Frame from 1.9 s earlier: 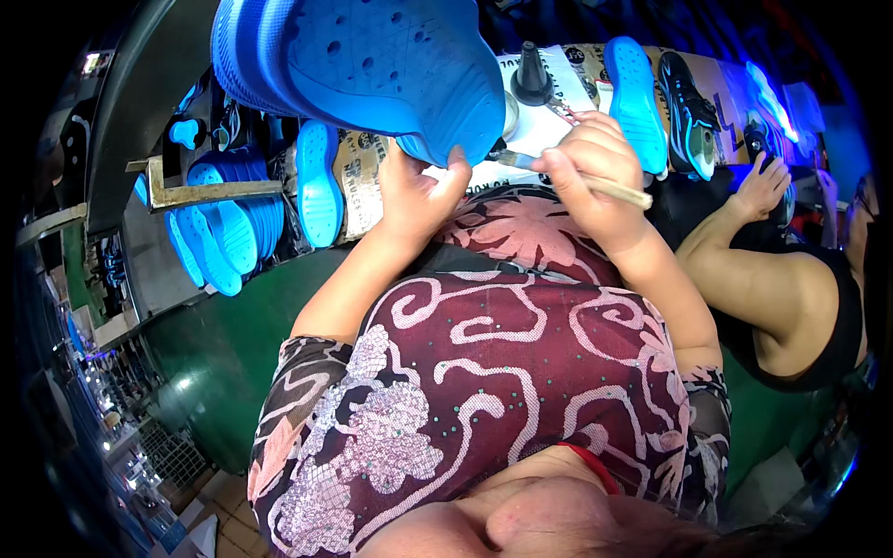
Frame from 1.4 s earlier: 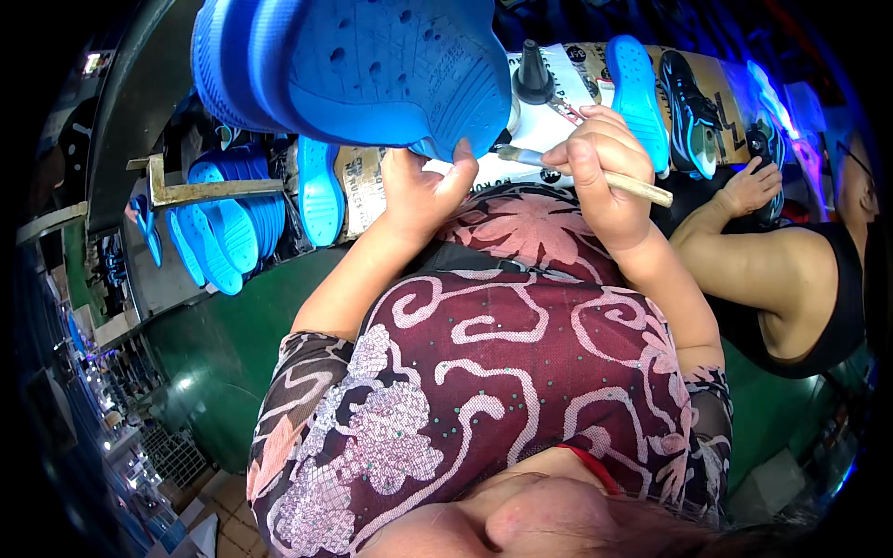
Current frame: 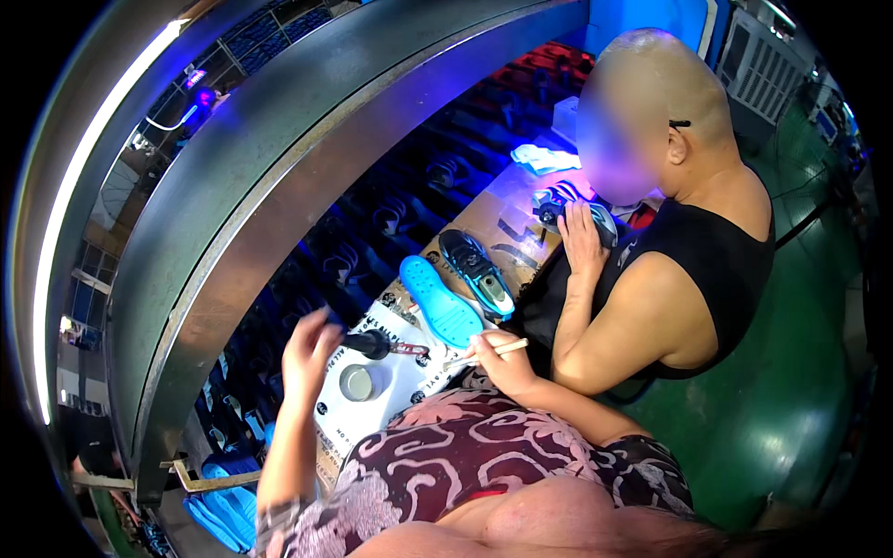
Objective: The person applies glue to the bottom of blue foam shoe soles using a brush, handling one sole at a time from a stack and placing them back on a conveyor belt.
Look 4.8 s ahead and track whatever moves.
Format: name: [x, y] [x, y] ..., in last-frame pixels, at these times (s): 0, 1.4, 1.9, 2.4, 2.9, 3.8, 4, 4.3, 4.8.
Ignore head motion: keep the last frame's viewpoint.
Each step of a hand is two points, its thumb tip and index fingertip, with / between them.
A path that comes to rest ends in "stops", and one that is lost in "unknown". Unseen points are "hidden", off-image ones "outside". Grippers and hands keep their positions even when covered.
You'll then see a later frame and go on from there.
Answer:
wooden-handled glue brush: [488, 353] [411, 370] [390, 404] [392, 397] [386, 411] [430, 375] [449, 373] [467, 371] [427, 366]
bunch of blue foam soles: hidden [274, 437] [278, 397] [278, 402] [275, 408] [226, 403] [284, 383] [424, 28] hidden
left hand: [332, 333]/[327, 312] [324, 450]/[308, 440] [340, 421]/[314, 409] [338, 420]/[314, 410] [336, 418]/[311, 410] [303, 425]/[278, 401] [308, 452]/[315, 389] [350, 66]/[361, 72] [299, 429]/[293, 407]
right hand: [474, 339]/[469, 355] [399, 351]/[399, 371] [368, 401]/[381, 405] [371, 400]/[381, 398] [366, 412]/[377, 410] [411, 365]/[415, 378] [436, 361]/[440, 374] [451, 355]/[452, 369] [432, 337]/[416, 365]

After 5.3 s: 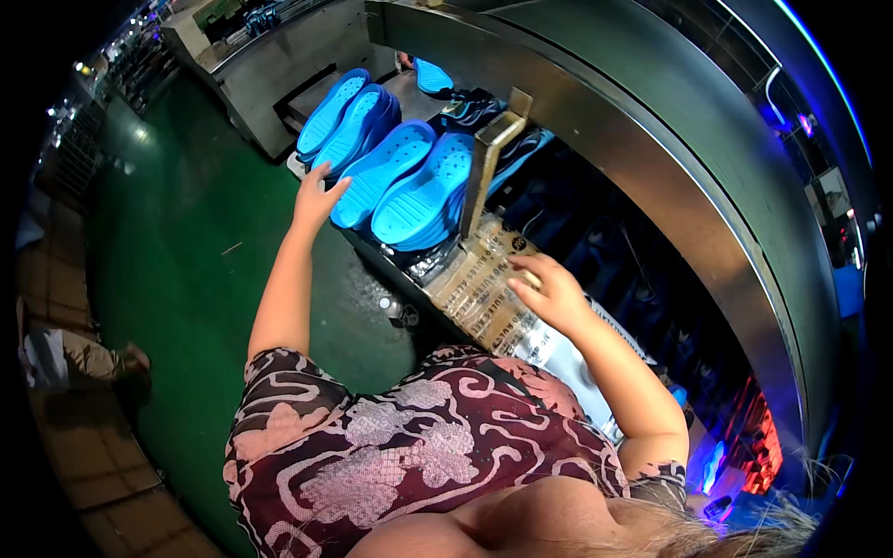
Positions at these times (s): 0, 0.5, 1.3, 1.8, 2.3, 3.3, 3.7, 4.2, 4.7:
wooden-handled glue brush: [519, 272] [461, 245] [484, 305] [540, 320] [642, 405] [626, 377] [623, 379] [649, 407] [640, 420]
double stack of blue foam soles: [412, 188] [414, 193] [430, 304] [522, 279] [579, 323] stops
bunch of blue foam soles: hidden hidden hidden hidden hidden [560, 291] [584, 287] [621, 300] [627, 313]
left hand: [347, 182]/[326, 164] [358, 156]/[381, 168] [378, 309]/[404, 306] [416, 216]/[432, 219] [443, 248]/[437, 236] [546, 334]/[546, 305] [568, 335]/[573, 307] [600, 346]/[605, 315] [605, 359]/[620, 327]
right hand: [512, 285]/[513, 260] [436, 239]/[466, 234] [461, 316]/[488, 294] [524, 331]/[542, 308] [669, 401]/[652, 383] [627, 368]/[621, 368] [625, 370]/[620, 370] [663, 401]/[647, 395] [646, 403]/[636, 407]

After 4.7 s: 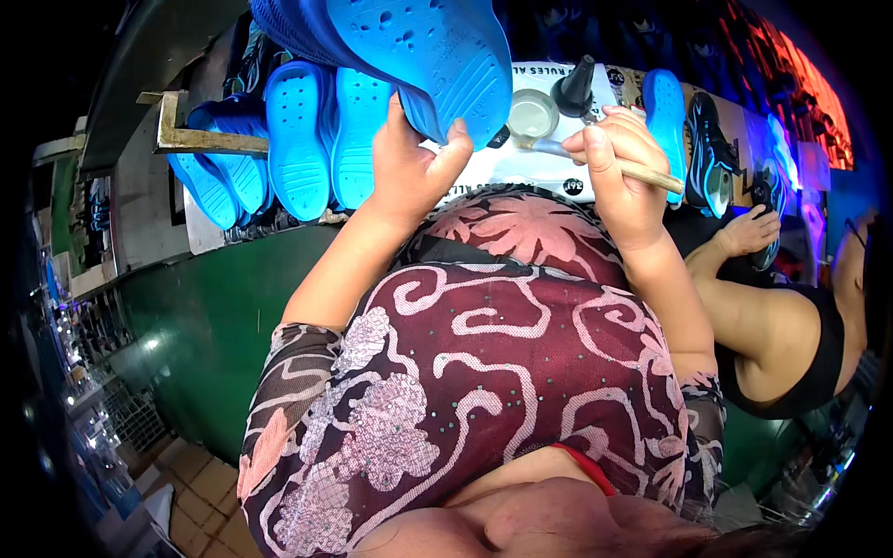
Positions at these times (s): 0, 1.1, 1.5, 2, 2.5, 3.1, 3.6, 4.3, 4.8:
wooden-handled glue brush: [600, 162] [585, 175] [609, 182] [686, 207] [689, 236] [661, 223] [656, 224] [616, 155] [554, 117]
bunch of blue foam soles: [412, 56] [372, 72] [368, 88] [677, 94] hidden hidden hidden hidden hidden
left hand: [463, 127]/[428, 75] [465, 135]/[436, 96] [474, 135]/[449, 91] [645, 204]/[640, 101] unknown
right hand: [580, 129]/[578, 147] [556, 160]/[563, 165] [594, 151]/[585, 170] [692, 184]/[671, 195] [699, 218]/[681, 221] [669, 202]/[646, 209] [665, 202]/[641, 208] [622, 131]/[600, 144] [533, 103]/[533, 110]

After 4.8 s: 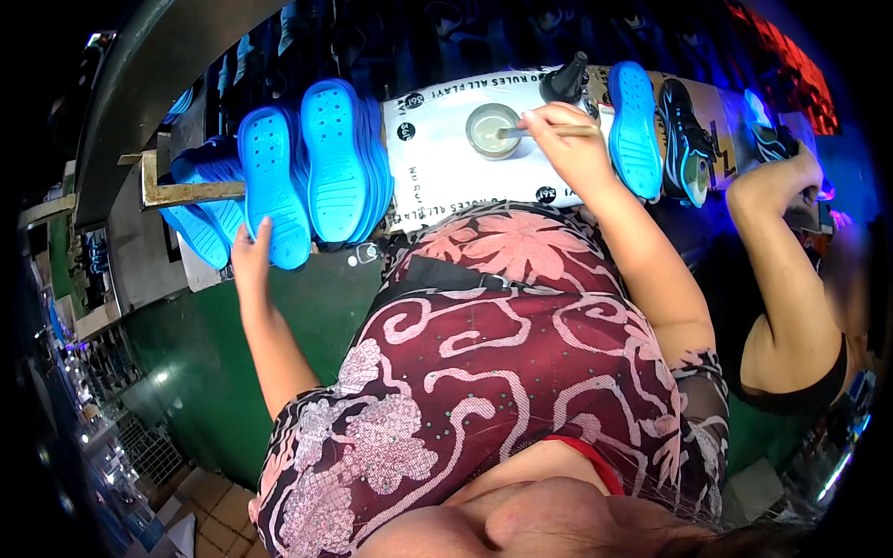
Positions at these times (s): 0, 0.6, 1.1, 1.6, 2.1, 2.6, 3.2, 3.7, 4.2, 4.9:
wooden-handled glue brush: [550, 131] [569, 125] [583, 185] [583, 193] [571, 194] [587, 201] [655, 205] [674, 226] [642, 213] [624, 174]
bunch of blue foam soles: [274, 184] [323, 149] [406, 78] [408, 88] [411, 93] [396, 92] [317, 17] hidden hidden hidden
left hand: [267, 220]/[256, 216] [359, 205]/[353, 178] [452, 156]/[424, 120] [455, 166]/[433, 129] [454, 166]/[433, 130] [458, 163]/[445, 138] [423, 134]/[406, 85] unknown
right hand: [527, 118]/[527, 124] [555, 103]/[545, 116] [571, 161]/[556, 172] [559, 166]/[553, 180] [548, 176]/[549, 184] [566, 179]/[564, 185] [660, 178]/[626, 185] [684, 205]/[660, 211] [646, 190]/[624, 198] [637, 148]/[613, 163]

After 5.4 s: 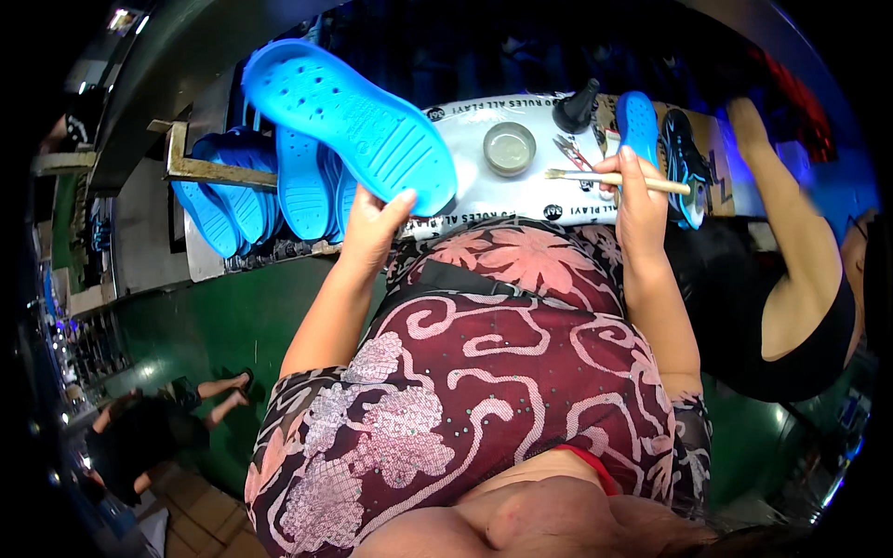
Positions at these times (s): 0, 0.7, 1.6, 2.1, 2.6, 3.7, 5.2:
wooden-handled glue brush: [617, 180] [595, 198] [577, 204] [580, 208] [595, 198] [655, 235] [559, 138]
bunch of blue foam soles: [352, 126] [431, 86] [433, 93] [426, 94] [465, 104] hidden hidden
left hand: [411, 187]/[399, 157] [477, 169]/[468, 140] stops
right hand: [626, 151]/[599, 167] [583, 171]/[572, 186] [553, 188]/[557, 196] [565, 185]/[559, 198] [583, 171]/[574, 184] [658, 211]/[640, 220] [556, 115]/[540, 131]

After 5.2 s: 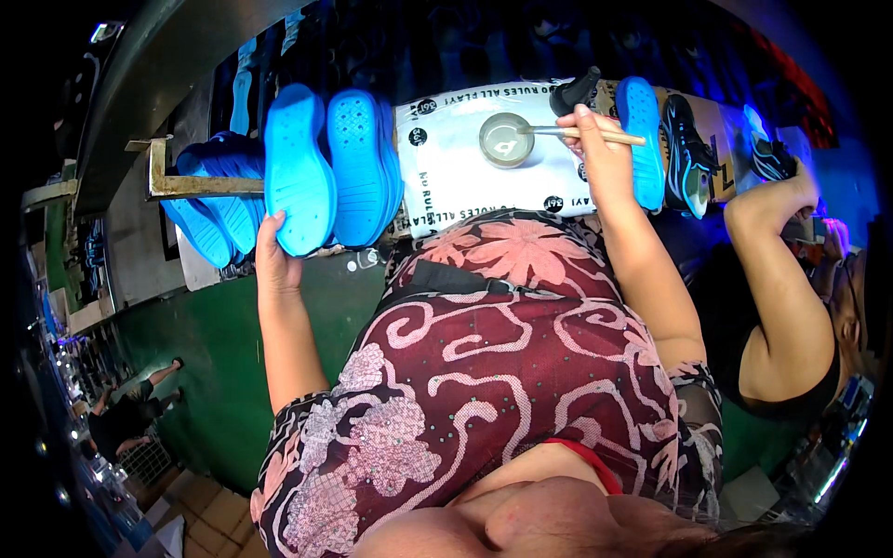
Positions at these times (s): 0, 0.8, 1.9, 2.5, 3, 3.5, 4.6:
wooden-handled glue brush: [580, 133] [585, 202] [581, 209] [601, 213] [672, 223] [670, 247] [604, 193]
bunch of blue foam soles: [299, 170] [429, 81] [424, 97] [491, 103] [623, 110] hidden hidden
left hand: [280, 209]/[288, 193] [468, 168]/[438, 124] [473, 174]/[442, 120] [487, 184]/[473, 147] [566, 203]/[575, 135] unknown
right hand: [579, 110]/[560, 124] [568, 180]/[564, 191] [560, 190]/[563, 195] [584, 192]/[587, 201] [678, 200]/[659, 213] [676, 225]/[658, 235] [605, 167]/[585, 183]

